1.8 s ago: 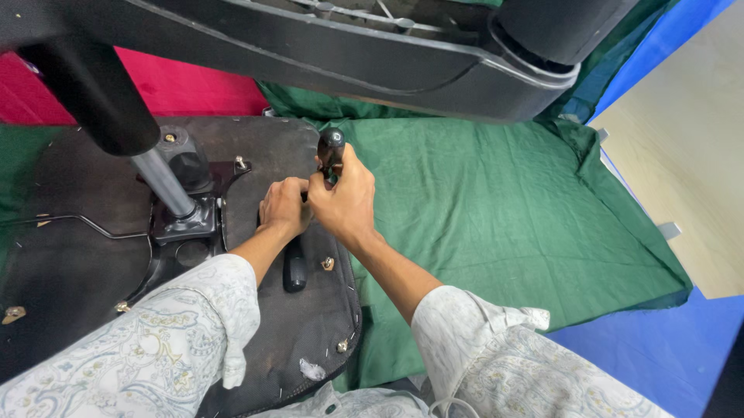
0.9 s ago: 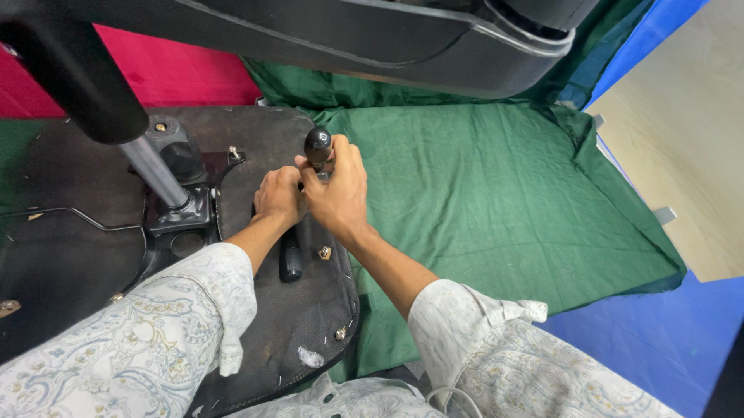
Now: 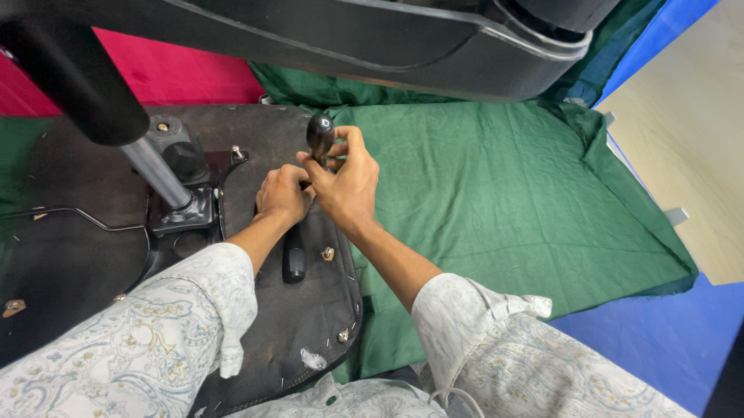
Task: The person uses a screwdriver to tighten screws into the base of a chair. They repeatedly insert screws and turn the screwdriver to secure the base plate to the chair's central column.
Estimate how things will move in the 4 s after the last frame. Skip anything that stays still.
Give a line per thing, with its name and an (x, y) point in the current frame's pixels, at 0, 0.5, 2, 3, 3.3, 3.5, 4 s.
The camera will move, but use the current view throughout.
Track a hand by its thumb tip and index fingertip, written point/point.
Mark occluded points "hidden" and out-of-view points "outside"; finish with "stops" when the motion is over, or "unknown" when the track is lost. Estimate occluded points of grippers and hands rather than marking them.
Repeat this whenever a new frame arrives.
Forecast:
Phillips screwdriver with glossy black handle: (320, 144) (326, 148) (334, 136) (334, 160) (348, 169) (341, 177) (284, 223)
left hand: (314, 190)/(312, 183) (310, 191)/(309, 188) (312, 193)/(314, 184) (311, 193)/(308, 172) (310, 203)/(303, 176) (306, 218)/(298, 186) (244, 276)/(213, 235)
right hand: (303, 158)/(330, 144) (307, 156)/(319, 146) (320, 157)/(327, 137) (317, 167)/(324, 150) (329, 176)/(336, 161) (319, 187)/(327, 171) (266, 244)/(273, 226)

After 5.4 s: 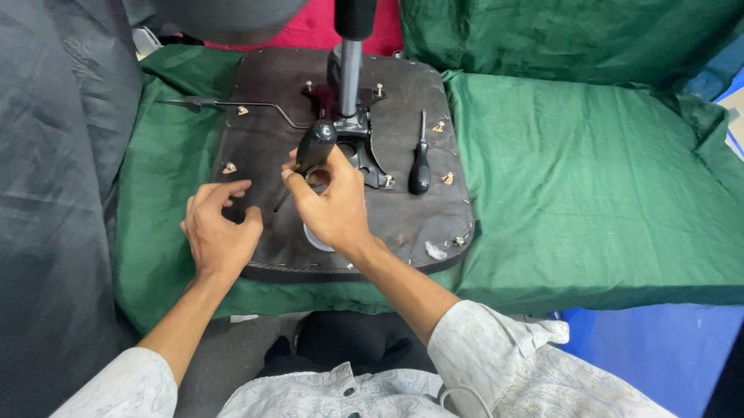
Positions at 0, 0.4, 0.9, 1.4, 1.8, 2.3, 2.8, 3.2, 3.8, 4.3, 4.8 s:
Phillips screwdriver with glossy black handle: (309, 153) (200, 158) (153, 167) (158, 185) (106, 176) (133, 162) (126, 169) (116, 161) (158, 138) (154, 153) (244, 170)
left hand: (251, 213)/(247, 189) (219, 231)/(217, 215) (218, 236)/(215, 229) (219, 249)/(216, 241) (217, 248)/(216, 242) (221, 246)/(216, 237) (220, 246)/(215, 239) (224, 245)/(216, 241) (226, 243)/(220, 237) (225, 239)/(216, 233) (271, 201)/(262, 187)
right hand: (290, 175)/(295, 156) (209, 179)/(214, 157) (171, 190)/(190, 173) (183, 217)/(185, 200) (154, 212)/(154, 201) (176, 204)/(185, 184) (163, 198)/(182, 199) (154, 201)/(187, 171) (181, 175)/(201, 165) (190, 192)/(197, 162) (248, 171)/(276, 168)

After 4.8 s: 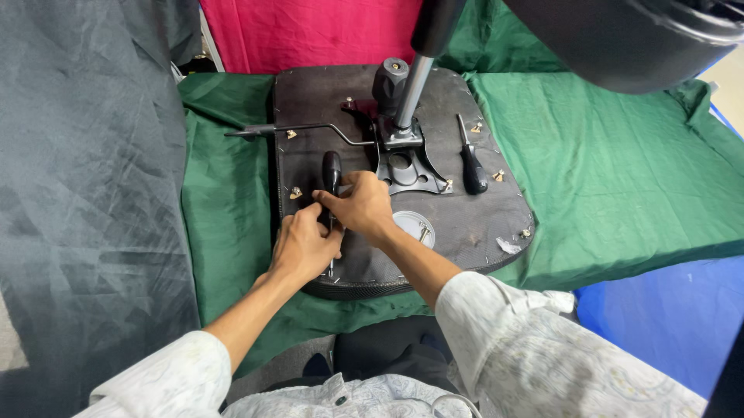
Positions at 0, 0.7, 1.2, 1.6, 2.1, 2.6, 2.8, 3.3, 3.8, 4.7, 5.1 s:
Phillips screwdriver with glossy black handle: (331, 200) (339, 163) stops
flat screwdriver with ribbed black handle: (470, 157) (470, 157) (470, 157) (470, 157) (454, 157) (463, 152) (463, 167) (437, 176) (365, 173) (287, 187) (287, 193)
small metal screw: hidden hidden hidden (302, 253) (302, 253) (302, 253) (302, 253) (302, 253) (302, 253) (293, 261) (289, 261)
left hand: (342, 224)/(327, 211) (347, 215)/(328, 213) (353, 195)/(333, 191) (398, 172)/(387, 164) (439, 202)/(437, 170) (435, 192)/(429, 160) (434, 174)/(416, 144) (382, 150)/(382, 150) (294, 195)/(305, 206) (296, 270)/(292, 259) (292, 271)/(291, 261)
right hand: (317, 198)/(336, 192) (366, 189)/(367, 185) (400, 184)/(397, 182) (427, 183)/(429, 183) (439, 181)/(461, 172) (454, 171)/(460, 177) (465, 179)/(466, 179) (467, 179)/(459, 191) (398, 153)/(404, 151) (275, 199)/(292, 147) (280, 205)/(293, 145)

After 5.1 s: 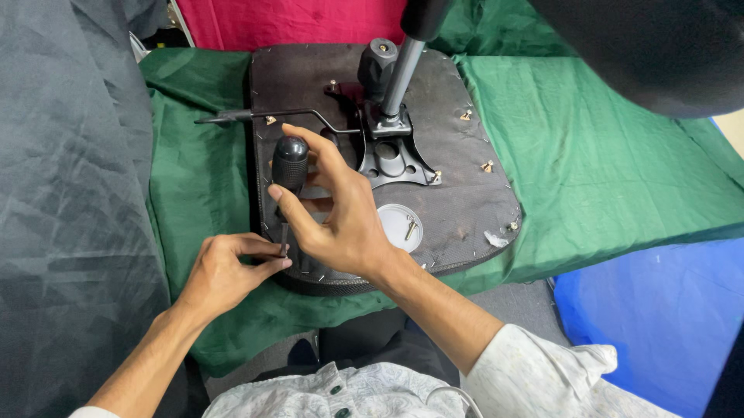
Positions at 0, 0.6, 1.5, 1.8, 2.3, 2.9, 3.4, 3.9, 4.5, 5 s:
flat screwdriver with ribbed black handle: (288, 181) (293, 203) (285, 206) (294, 198) (293, 199) (293, 186) (283, 189) (285, 205) (283, 208) (265, 203)
right hand: (276, 193)/(290, 125) (260, 222)/(282, 173) (256, 222)/(276, 175) (288, 220)/(283, 147) (264, 211)/(263, 149) (265, 191)/(268, 132) (253, 201)/(256, 162) (271, 212)/(257, 173) (268, 218)/(251, 180) (259, 217)/(247, 158)

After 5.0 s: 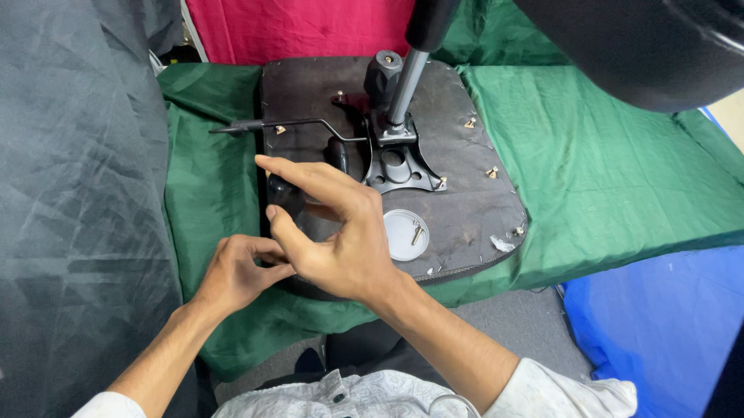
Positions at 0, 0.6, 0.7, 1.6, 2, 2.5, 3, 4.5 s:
flat screwdriver with ribbed black handle: (282, 197) (300, 126) (298, 119) (292, 116) (294, 125) (297, 120) (296, 118) (267, 104)
left hand: (293, 268)/(290, 262) (288, 207)/(284, 187) (290, 193)/(276, 172) (295, 190)/(288, 183) (293, 192)/(285, 183) (295, 191)/(286, 181) (296, 190)/(287, 182) (296, 187)/(291, 188)
right hand: (274, 214)/(264, 158) (287, 123)/(289, 80) (285, 117)/(287, 76) (282, 119)/(277, 81) (273, 115)/(277, 82) (281, 106)/(283, 71) (281, 102)/(280, 66) (232, 102)/(251, 60)

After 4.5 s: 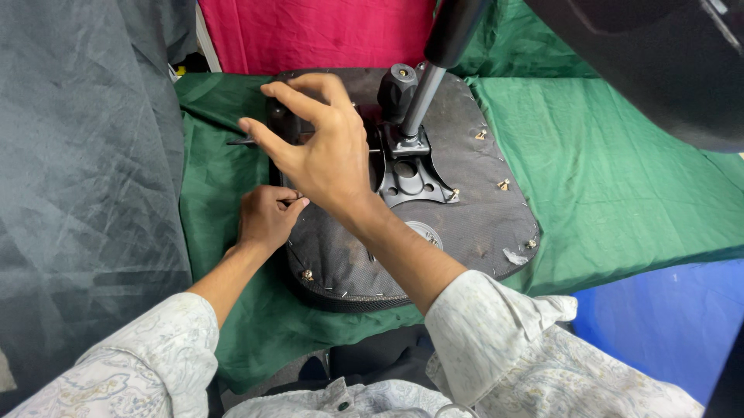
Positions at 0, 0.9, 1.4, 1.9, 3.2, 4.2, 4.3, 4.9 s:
flat screwdriver with ribbed black handle: (285, 125) (310, 129) (301, 129) (290, 126) (295, 122) (311, 119) (310, 119) (294, 126)
right hand: (251, 124)/(270, 85) (300, 100)/(299, 71) (286, 107)/(291, 78) (271, 116)/(278, 99) (279, 117)/(294, 92) (300, 112)/(299, 79) (294, 111)/(295, 85) (269, 119)/(289, 95)

